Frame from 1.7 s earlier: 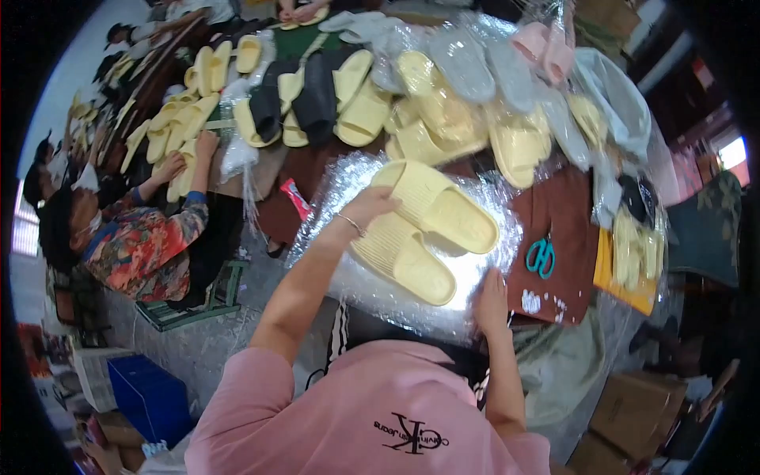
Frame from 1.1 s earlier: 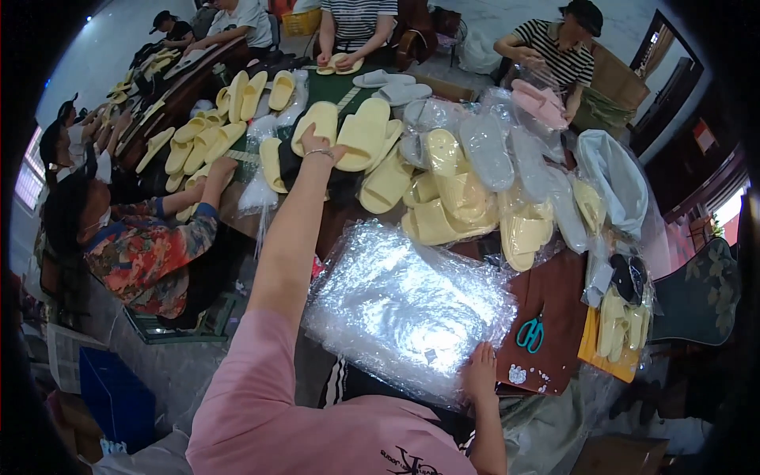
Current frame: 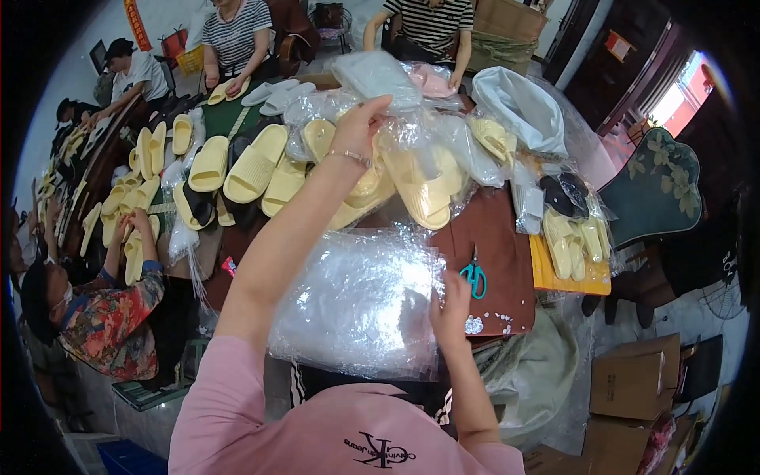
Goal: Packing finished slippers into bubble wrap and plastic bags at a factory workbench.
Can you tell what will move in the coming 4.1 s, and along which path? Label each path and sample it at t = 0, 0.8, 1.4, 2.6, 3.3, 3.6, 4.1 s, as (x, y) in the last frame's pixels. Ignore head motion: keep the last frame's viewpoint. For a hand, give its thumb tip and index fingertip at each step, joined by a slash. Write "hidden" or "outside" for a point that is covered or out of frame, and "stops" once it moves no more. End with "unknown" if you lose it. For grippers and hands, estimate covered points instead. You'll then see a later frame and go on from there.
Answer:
pair of gray slippers: (389, 93) (345, 292) (346, 293) (362, 291) (353, 285) (382, 294) (363, 283)
clear plastic bag: (394, 100) (345, 294) (344, 298) (339, 292) (342, 300) (337, 305) (331, 311)
left hand: (384, 100)/(384, 103) (360, 277)/(373, 262) (293, 274)/(286, 275) (256, 277)/(258, 279) (283, 283)/(280, 285) (279, 286)/(276, 289) (282, 302)/(278, 303)
right hand: (433, 295)/(443, 275) (410, 281)/(402, 277) (391, 308)/(399, 308) (346, 298)/(350, 292) (373, 294)/(374, 281) (385, 299)/(390, 293) (371, 292)/(374, 283)

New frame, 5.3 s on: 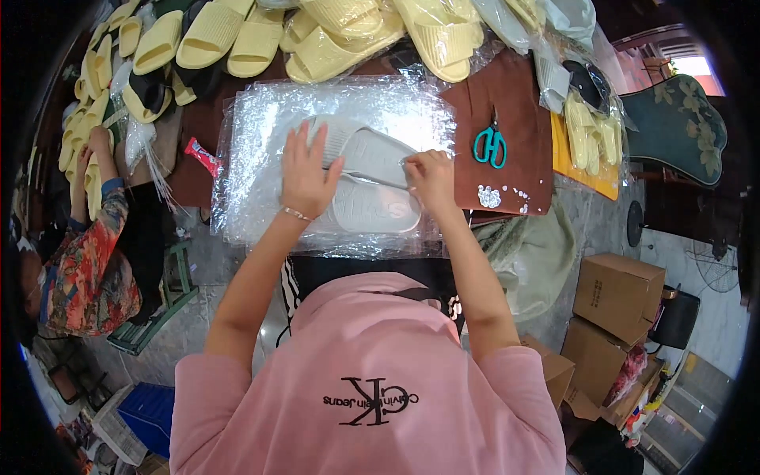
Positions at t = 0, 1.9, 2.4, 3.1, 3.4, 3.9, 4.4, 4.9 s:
pair of gray slippers: (356, 178) (277, 4) outside (185, 1) stops
pair of yellow slippers: (439, 32) (439, 32) (439, 32) (439, 32) (445, 12) (444, 11) (412, 114) (358, 160)
clear plastic bag: (442, 34) (442, 34) (442, 34) (442, 34) (445, 12) (442, 14) (423, 110) (357, 160)
left hand: (337, 160)/(320, 128) (203, 50)/(210, 40) (157, 10)/(170, 7) (384, 219)/(381, 169) unknown
right hand: (410, 168)/(412, 161) (511, 196)/(514, 193) (507, 229)/(509, 226) (445, 69)/(443, 81) (438, 66)/(474, 66) (458, 60)/(461, 61) (366, 162)/(364, 142) (442, 167)/(446, 157)

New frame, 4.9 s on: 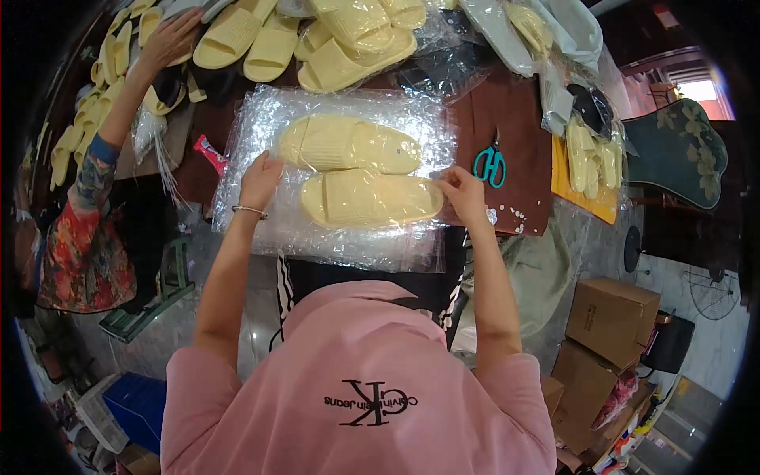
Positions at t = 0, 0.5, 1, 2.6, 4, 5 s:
pair of yellow slippers: (360, 170) (351, 171) (399, 174) (396, 188) (355, 174) (361, 172)
clear plastic bag: (360, 170) (354, 175) (338, 187) (339, 178) stops
left hand: (278, 160)/(272, 157) (287, 187)/(278, 174) (266, 175)/(262, 159) (316, 197)/(309, 174) (303, 217)/(295, 186) (350, 169)/(341, 130)
right hand: (442, 183)/(446, 174) (380, 178)/(360, 158) (419, 179)/(409, 164) (429, 174)/(431, 161) (383, 175)/(380, 159) (414, 165)/(417, 164)

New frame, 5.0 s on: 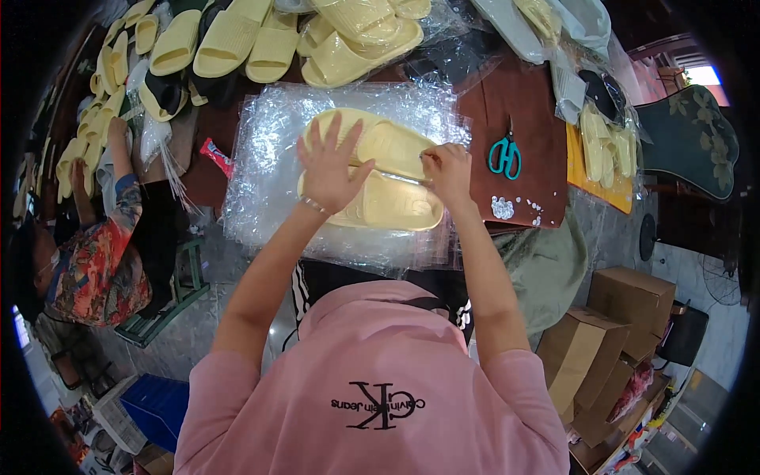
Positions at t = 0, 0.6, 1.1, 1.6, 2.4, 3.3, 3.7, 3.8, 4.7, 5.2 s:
left hand: (360, 166)/(349, 126) (374, 163)/(372, 127) unknown

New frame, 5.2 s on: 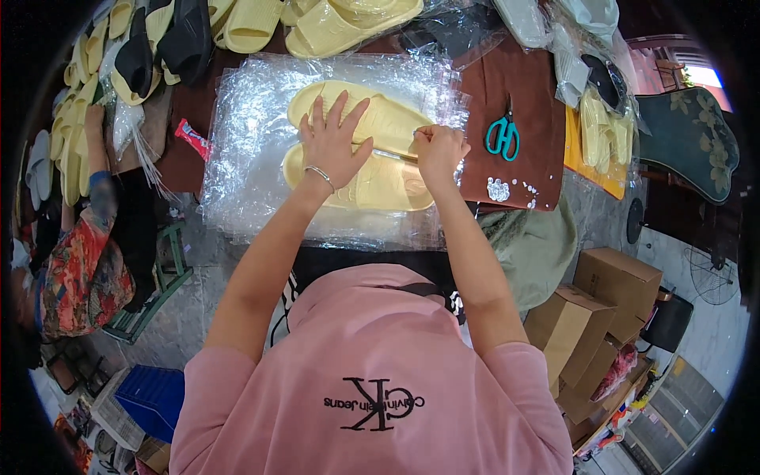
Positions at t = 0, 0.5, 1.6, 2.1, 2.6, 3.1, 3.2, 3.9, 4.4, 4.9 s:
right hand: (419, 135)/(423, 137) (421, 137)/(423, 135) (424, 129)/(427, 129) (420, 131)/(423, 127) (417, 129)/(417, 125) (417, 131)/(416, 126) (418, 132)/(418, 125) (417, 131)/(416, 126) (435, 142)/(436, 138) (494, 185)/(499, 185)

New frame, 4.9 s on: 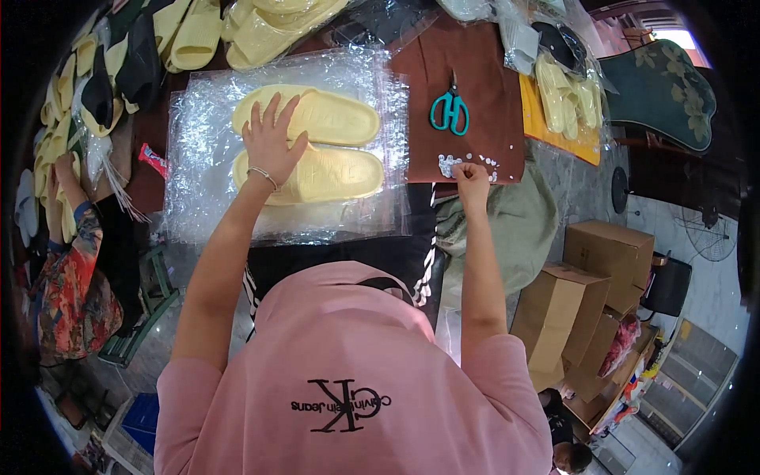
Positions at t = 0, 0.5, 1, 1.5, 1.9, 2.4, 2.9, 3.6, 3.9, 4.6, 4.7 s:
pair of yellow slippers: (299, 148) (296, 151) (303, 139) (266, 133) (249, 122) (164, 68) (113, 46) (104, 63) stops
right hand: (455, 168)/(461, 168) (383, 146)/(385, 138) (333, 146)/(320, 130) (322, 141)/(302, 131) (313, 136)/(300, 130) (336, 120)/(327, 97) (362, 199)/(365, 159) (343, 154)/(346, 119) (385, 135)/(406, 107) (414, 134)/(414, 120) (379, 134)/(397, 111)

